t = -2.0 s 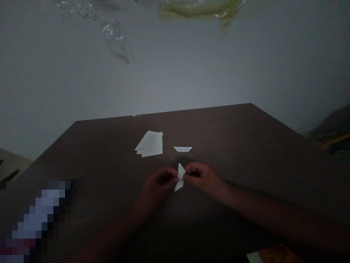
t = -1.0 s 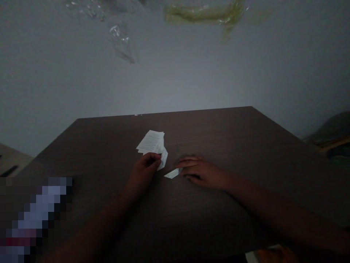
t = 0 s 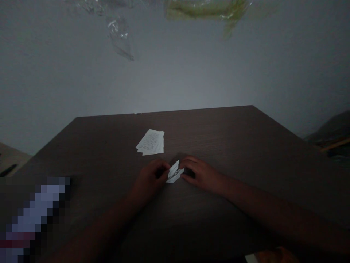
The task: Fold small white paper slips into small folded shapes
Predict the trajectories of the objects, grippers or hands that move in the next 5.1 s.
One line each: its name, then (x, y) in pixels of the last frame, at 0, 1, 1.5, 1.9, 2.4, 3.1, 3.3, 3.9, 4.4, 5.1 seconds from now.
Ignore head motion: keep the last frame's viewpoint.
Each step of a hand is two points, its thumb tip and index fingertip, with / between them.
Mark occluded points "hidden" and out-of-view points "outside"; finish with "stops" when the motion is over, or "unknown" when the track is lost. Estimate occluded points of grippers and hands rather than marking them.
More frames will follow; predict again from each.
left hand: (168, 172)/(170, 172) (170, 174)/(173, 174) (174, 180)/(179, 176) (168, 178)/(173, 176) (169, 178)/(175, 177) (170, 178)/(176, 179) (169, 177)/(175, 180) (171, 179)/(177, 181) (168, 177)/(173, 180) (167, 182)/(173, 187)
right hand: (181, 176)/(177, 172) (181, 176)/(180, 171) (180, 175)/(178, 173) (181, 174)/(179, 176) (181, 175)/(180, 177) (181, 178)/(183, 179) (181, 178)/(183, 179) (181, 180)/(181, 179) (181, 178)/(180, 178) (183, 179)/(182, 182)

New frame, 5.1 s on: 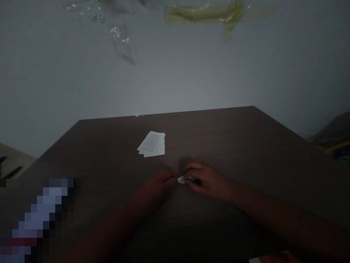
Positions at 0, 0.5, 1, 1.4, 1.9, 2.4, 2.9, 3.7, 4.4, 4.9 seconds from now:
small folded white paper boat: (182, 180) (182, 181) (183, 182) (183, 181) (184, 181) (187, 182) (187, 179) (187, 176) (186, 156) (184, 153)
stack of white paper slips: (153, 144) (153, 144) (153, 144) (153, 144) (153, 144) (153, 144) (153, 144) (153, 144) (153, 144) (159, 150)
left hand: (168, 184)/(175, 190) (170, 186)/(178, 191) (169, 184)/(177, 190) (170, 186)/(176, 193) (174, 186)/(180, 192) (177, 184)/(183, 190) (179, 184)/(183, 189) (175, 178)/(180, 181) (162, 164)/(159, 156) (156, 164)/(161, 157)
right hand: (184, 182)/(184, 184) (183, 181)/(183, 185) (183, 178)/(183, 181) (186, 181)/(185, 183) (187, 180)/(186, 184) (190, 181)/(191, 188) (188, 177)/(190, 184) (188, 181)/(182, 179) (191, 163)/(188, 163) (188, 174)/(179, 169)

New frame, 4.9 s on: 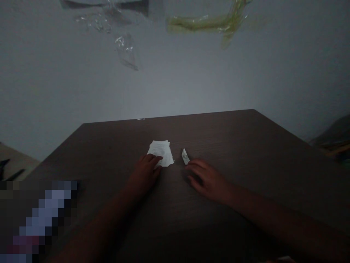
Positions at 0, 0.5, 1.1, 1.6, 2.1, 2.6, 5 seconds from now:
small folded white paper boat: (185, 156) (194, 161) stops
stack of white paper slips: (161, 153) (166, 159) (166, 164) (160, 158) (152, 149) (151, 148) (149, 150)
single white printed paper slip: hidden hidden hidden hidden hidden (148, 148) (186, 192)
left hand: (158, 167)/(163, 160) (158, 171)/(164, 169) (162, 180)/(164, 180) (154, 169)/(157, 174) (149, 161)/(150, 165) (148, 156)/(147, 161) unknown
right hand: (189, 177)/(180, 172) (184, 184)/(175, 171) (178, 201)/(170, 185) (171, 195)/(165, 175) (157, 181)/(155, 163) (156, 178)/(155, 160) (194, 201)/(188, 202)

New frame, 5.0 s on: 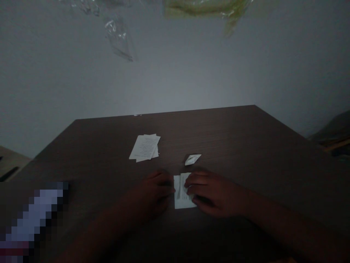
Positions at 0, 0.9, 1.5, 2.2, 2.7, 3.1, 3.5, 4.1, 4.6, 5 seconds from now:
right hand: (193, 200)/(187, 201) (190, 207)/(180, 203) (191, 209)/(182, 207) (191, 210)/(182, 207) (191, 211)/(181, 207) (190, 210)/(180, 206) (190, 210)/(181, 207) (191, 211)/(181, 207) (190, 211)/(181, 207) (188, 206)/(178, 200)

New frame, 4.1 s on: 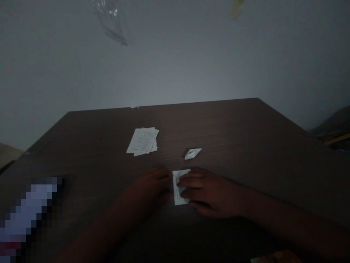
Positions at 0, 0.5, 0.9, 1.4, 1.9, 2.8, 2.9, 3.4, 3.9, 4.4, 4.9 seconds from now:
left hand: (166, 193)/(174, 191) (164, 192)/(177, 180) (166, 186)/(176, 176) (164, 183)/(176, 176) (163, 183)/(175, 176) (171, 182)/(175, 175) (171, 182)/(175, 175) (170, 181)/(175, 174) (170, 183)/(175, 173) (169, 190)/(178, 176) (173, 194)/(179, 180)
right hand: (190, 206)/(180, 201) (189, 205)/(180, 201) (187, 200)/(177, 195) (187, 199)/(179, 197) (187, 200)/(178, 197) (186, 200)/(176, 197) (186, 199)/(176, 197) (187, 179)/(183, 182) (191, 189)/(183, 181) (192, 193)/(183, 182) (189, 173)/(189, 175)

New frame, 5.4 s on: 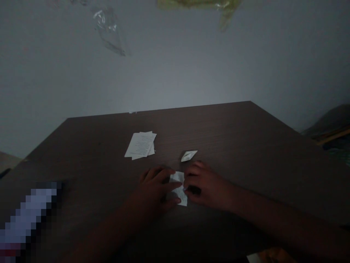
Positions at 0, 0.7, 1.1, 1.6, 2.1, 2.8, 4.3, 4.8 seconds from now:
right hand: (185, 190)/(183, 189) (187, 187)/(184, 178) (189, 172)/(188, 167) (191, 173)/(191, 169) (188, 196)/(186, 184) (189, 177)/(191, 170) (188, 192)/(190, 184) (190, 182)/(193, 179)

